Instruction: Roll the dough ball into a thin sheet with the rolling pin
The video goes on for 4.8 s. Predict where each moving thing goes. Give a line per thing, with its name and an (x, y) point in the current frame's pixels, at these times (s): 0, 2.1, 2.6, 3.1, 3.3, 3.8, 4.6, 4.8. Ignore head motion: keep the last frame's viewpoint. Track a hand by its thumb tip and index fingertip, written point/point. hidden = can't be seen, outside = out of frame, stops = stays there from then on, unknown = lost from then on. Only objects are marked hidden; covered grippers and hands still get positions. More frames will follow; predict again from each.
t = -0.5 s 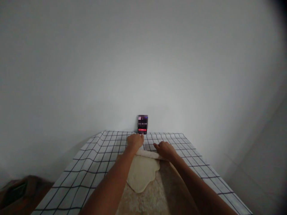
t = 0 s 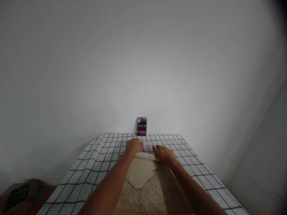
floured wooden rolling pin: hidden (146, 155) (146, 159) (145, 166) (148, 172) (148, 178) (147, 196) (147, 195)

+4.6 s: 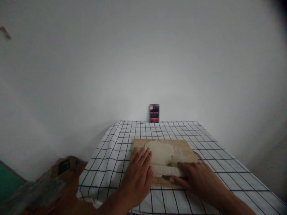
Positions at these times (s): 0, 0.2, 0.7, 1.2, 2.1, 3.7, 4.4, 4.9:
floured wooden rolling pin: (163, 171) (163, 170) (164, 153) (163, 167) (163, 152) (164, 147) (165, 151) (162, 163)
left hand: (151, 169)/(154, 152) (152, 170)/(154, 153) (156, 140)/(156, 136) (157, 163)/(158, 149) unknown
right hand: (170, 176)/(181, 178) (169, 174)/(181, 178) (172, 145)/(177, 157) (174, 164)/(181, 173) (183, 156)/(175, 148) unknown

